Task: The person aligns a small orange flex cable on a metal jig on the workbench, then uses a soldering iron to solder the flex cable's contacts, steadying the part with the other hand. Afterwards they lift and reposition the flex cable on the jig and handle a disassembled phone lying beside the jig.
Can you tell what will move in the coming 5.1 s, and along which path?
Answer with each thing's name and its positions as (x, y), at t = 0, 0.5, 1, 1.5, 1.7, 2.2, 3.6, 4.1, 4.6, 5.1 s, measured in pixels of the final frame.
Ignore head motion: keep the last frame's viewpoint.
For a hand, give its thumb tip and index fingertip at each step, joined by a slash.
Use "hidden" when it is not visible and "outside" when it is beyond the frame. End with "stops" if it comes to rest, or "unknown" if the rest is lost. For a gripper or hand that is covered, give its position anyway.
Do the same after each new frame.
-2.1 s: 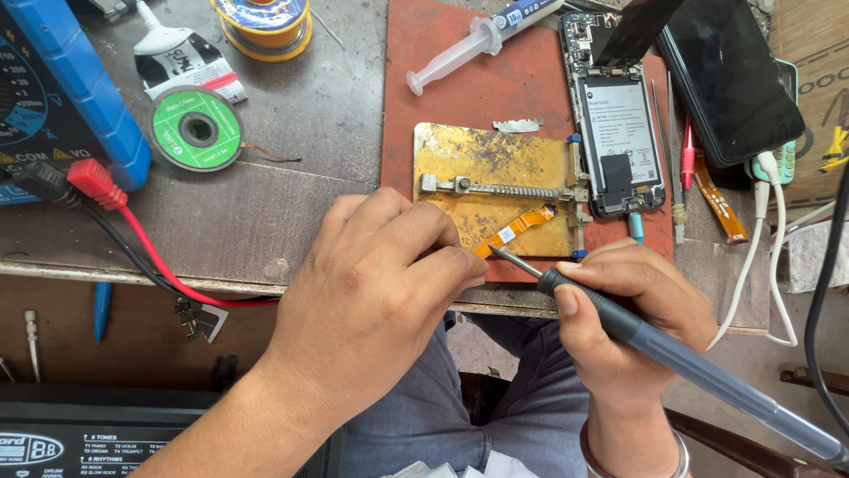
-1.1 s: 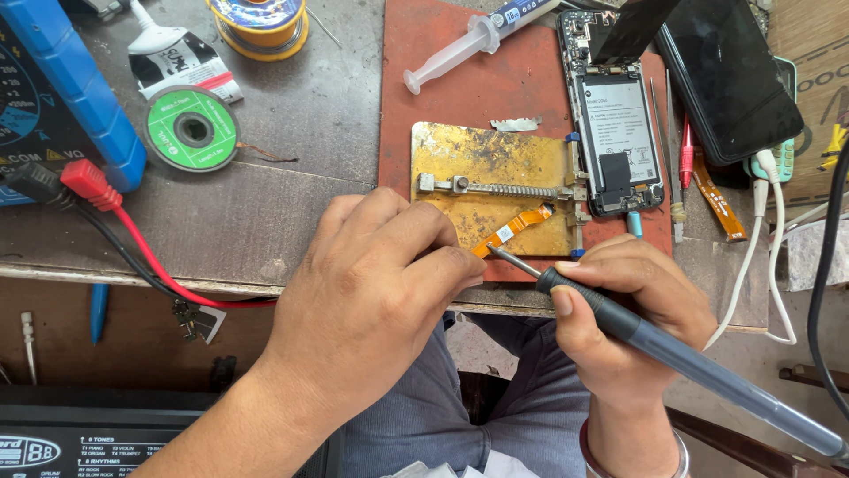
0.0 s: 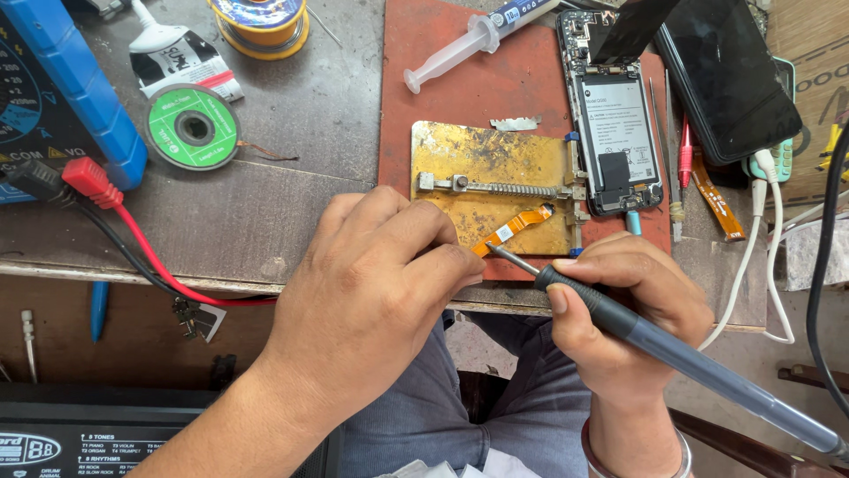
grey-blue soldering iron: (666, 347) (665, 348) (665, 348) (683, 341) (684, 336) (681, 324) (661, 342) stops
right hand: (553, 286)/(572, 267) (556, 286)/(573, 271) (557, 285)/(574, 272) (575, 281)/(585, 271) (589, 274)/(596, 265) (593, 265)/(602, 231) (538, 283)/(565, 258) stops

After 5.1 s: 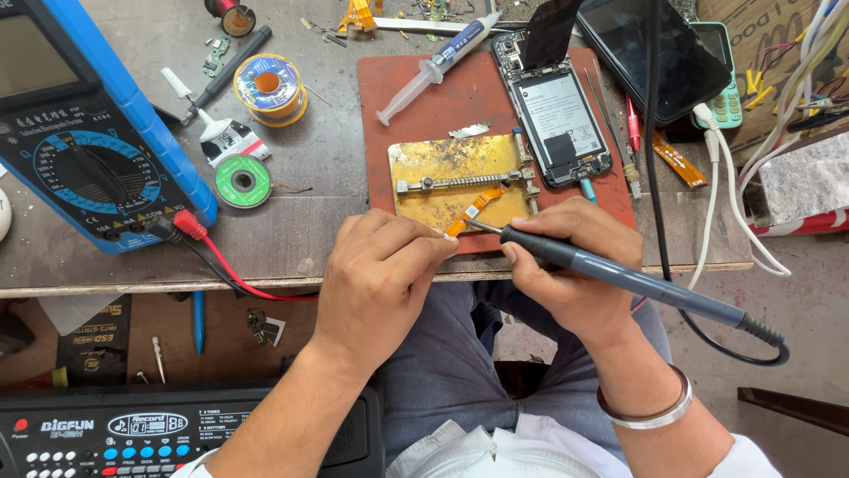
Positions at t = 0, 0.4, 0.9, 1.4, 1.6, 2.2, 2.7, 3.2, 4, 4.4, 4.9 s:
grey-blue soldering iron: (617, 275) (614, 275) (618, 273) (617, 272) (619, 271) (618, 273) (617, 273) (615, 275) (618, 270) (621, 269) (641, 264)
left hand: (444, 253)/(448, 248) (442, 252)/(447, 247) (442, 252)/(447, 247) (442, 252)/(447, 247) (443, 252)/(448, 247) (443, 252)/(448, 247) (443, 252)/(448, 247) (442, 252)/(447, 247) (442, 252)/(447, 247) (442, 252)/(447, 247) (434, 242)/(438, 232)
right hand: (510, 246)/(524, 222) (509, 246)/(520, 222) (509, 246)/(522, 222) (510, 246)/(520, 223) (510, 245)/(523, 221) (511, 246)/(524, 222) (511, 246)/(524, 223) (508, 246)/(521, 222) (510, 245)/(523, 222) (513, 246)/(525, 223) (531, 235)/(545, 211)

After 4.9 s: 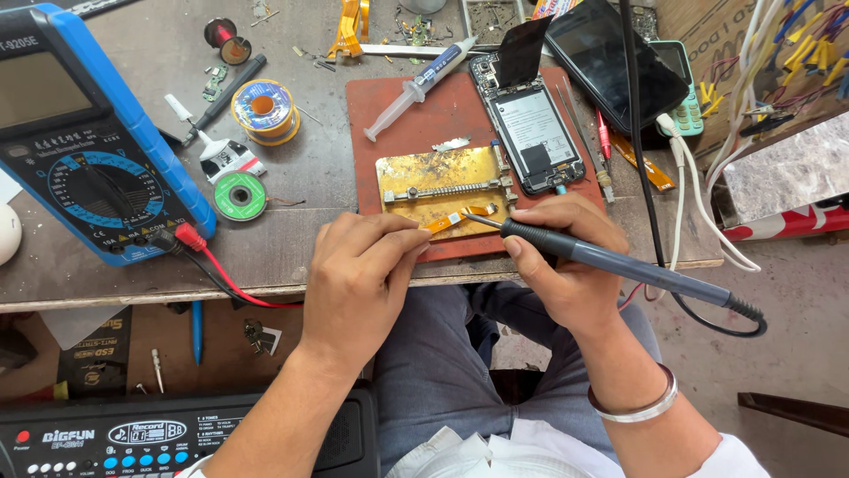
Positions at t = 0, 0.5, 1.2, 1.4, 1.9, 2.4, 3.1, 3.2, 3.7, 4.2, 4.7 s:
grey-blue soldering iron: (613, 262) (613, 261) (621, 259) (606, 255) (623, 262) (609, 250) outside outside outside outside outside
left hand: (420, 248)/(423, 237) (423, 247)/(418, 232) (419, 258)/(418, 231) (415, 263)/(414, 234) (411, 267)/(412, 237) (422, 250)/(403, 199) (439, 244)/(425, 200) (438, 244)/(427, 200) (436, 243)/(429, 209) stops
right hand: (511, 239)/(523, 216) (516, 235)/(526, 212) (507, 229)/(514, 211) (505, 225)/(514, 206) (508, 230)/(516, 211) (512, 224)/(525, 203) outside outside outside outside outside

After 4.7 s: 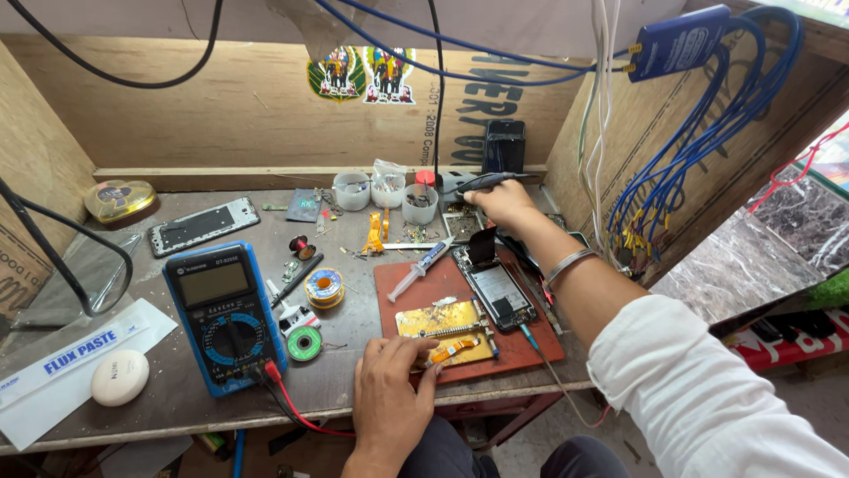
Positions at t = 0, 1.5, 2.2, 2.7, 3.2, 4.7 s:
grey-blue soldering iron: (480, 183) (478, 202) (478, 202) (478, 202) hidden hidden
orange flex cable with white label: (451, 349) (441, 355) (448, 356) (442, 371) stops
left hand: (436, 370)/(434, 347) (425, 378)/(424, 359) (423, 375)/(426, 360) (444, 379)/(430, 355) (425, 371)/(393, 357) (438, 378)/(412, 350)
right hand: (454, 192)/(463, 190) (463, 360)/(451, 336) (469, 356)/(460, 340) (453, 373)/(448, 362) (455, 365)/(459, 361) (459, 364)/(459, 360)

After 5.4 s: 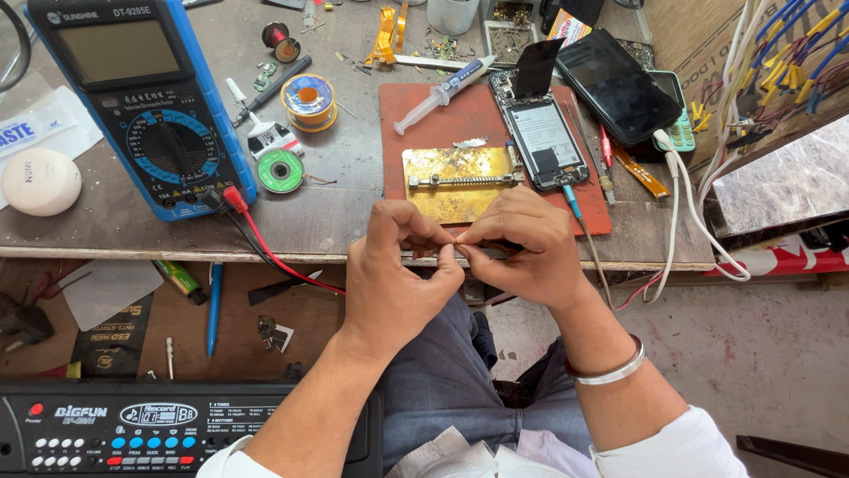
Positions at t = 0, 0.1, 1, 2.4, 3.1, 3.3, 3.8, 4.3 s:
orange flex cable with white label: (454, 239) (454, 238) (454, 227) (459, 224) (470, 221) (467, 219) (464, 230) (468, 219)
left hand: (450, 247)/(418, 224) (441, 243)/(408, 225) (435, 237)/(409, 185) (443, 234)/(404, 199) (440, 228)/(406, 188) (442, 230)/(410, 191) (448, 235)/(413, 212) (436, 226)/(395, 212)
right hand: (466, 249)/(469, 238) (466, 249)/(469, 238) (475, 235)/(478, 227) (481, 227)/(482, 213) (509, 247)/(482, 189) (488, 243)/(478, 192) (488, 229)/(511, 219) (492, 213)/(527, 211)

